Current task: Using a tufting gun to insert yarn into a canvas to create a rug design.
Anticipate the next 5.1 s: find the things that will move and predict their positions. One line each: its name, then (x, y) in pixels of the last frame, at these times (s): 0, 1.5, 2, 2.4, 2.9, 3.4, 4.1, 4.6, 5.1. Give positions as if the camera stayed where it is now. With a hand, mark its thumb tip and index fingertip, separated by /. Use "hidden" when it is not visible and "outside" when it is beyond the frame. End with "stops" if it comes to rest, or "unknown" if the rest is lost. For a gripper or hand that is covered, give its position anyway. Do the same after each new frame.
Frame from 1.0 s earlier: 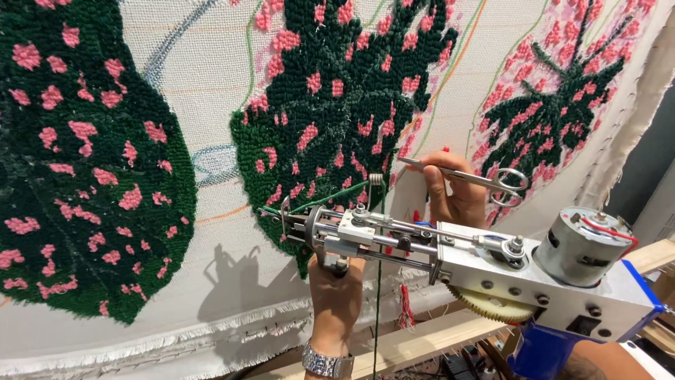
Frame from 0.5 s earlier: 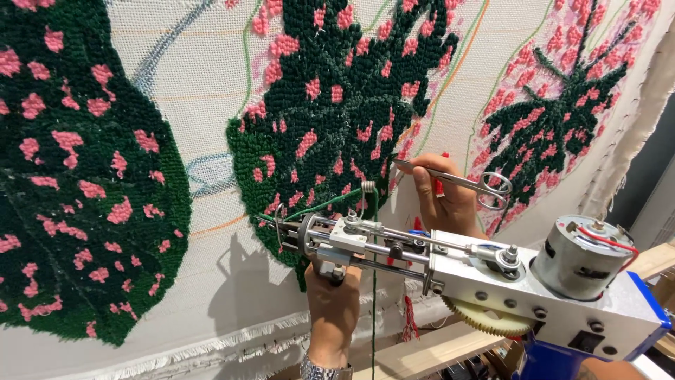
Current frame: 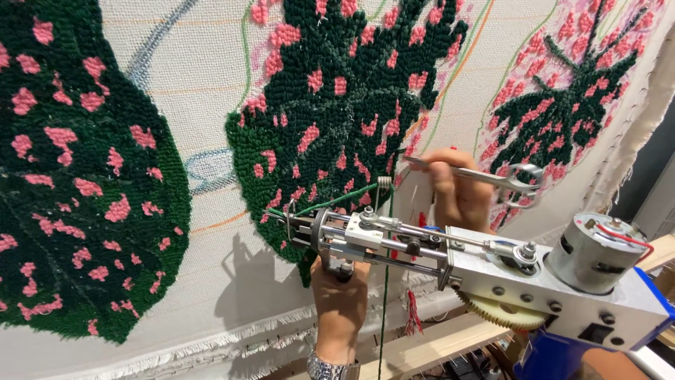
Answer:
silver and blue tufting gun: (494, 274) (489, 287) stops
metal scissors: (480, 176) (525, 149) (485, 182) (466, 199) (457, 197) (465, 199) (452, 193) (457, 196) (462, 197)
left hand: (361, 266)/(354, 246) (363, 271)/(356, 250) (353, 268)/(340, 235) (358, 269)/(341, 230) (359, 268)/(355, 251) (359, 271)/(355, 251) (354, 264)/(346, 234) (360, 272)/(345, 238) (360, 269)/(351, 242)
right hand: (438, 165)/(430, 158) (538, 125)/(481, 152) (453, 177)/(444, 164) (425, 189)/(424, 179) (414, 186)/(414, 175) (423, 185)/(422, 175) (415, 182)/(413, 173) (417, 184)/(416, 174) (425, 185)/(422, 176)

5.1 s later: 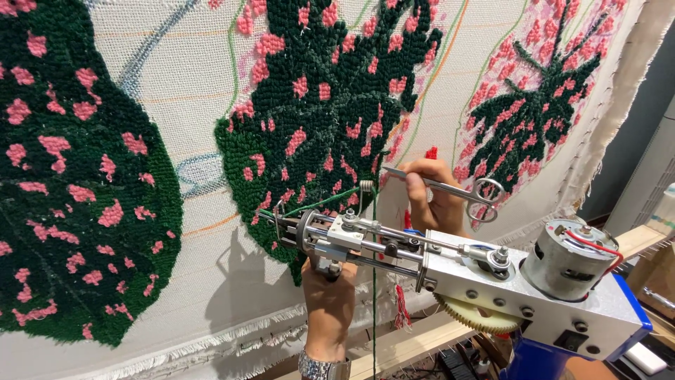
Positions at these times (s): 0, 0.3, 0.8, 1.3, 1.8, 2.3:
metal scissors: (447, 188) (436, 184) (443, 189) (428, 185) (439, 190) (443, 191)
right hand: (412, 177)/(408, 169) (400, 172)/(397, 165) (407, 178)/(404, 170) (394, 173)/(391, 164) (404, 174)/(401, 166) (412, 176)/(409, 168)

